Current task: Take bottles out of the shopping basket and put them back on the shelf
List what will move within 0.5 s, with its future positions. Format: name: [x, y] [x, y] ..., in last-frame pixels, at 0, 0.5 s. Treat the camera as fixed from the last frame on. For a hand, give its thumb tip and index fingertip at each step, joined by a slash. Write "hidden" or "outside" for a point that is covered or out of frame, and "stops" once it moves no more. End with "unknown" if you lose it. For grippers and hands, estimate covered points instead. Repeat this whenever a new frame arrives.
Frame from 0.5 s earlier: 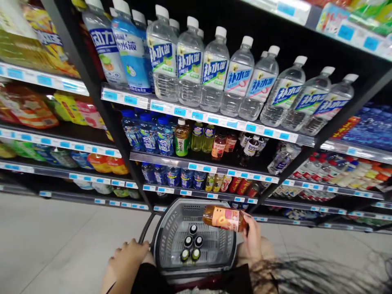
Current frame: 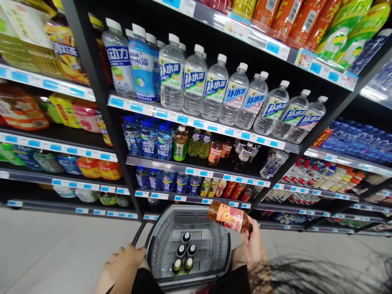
peach tea bottle with dark cap: [230, 217] [234, 163]
right hand: [250, 218]/[246, 220] [239, 154]/[241, 154]

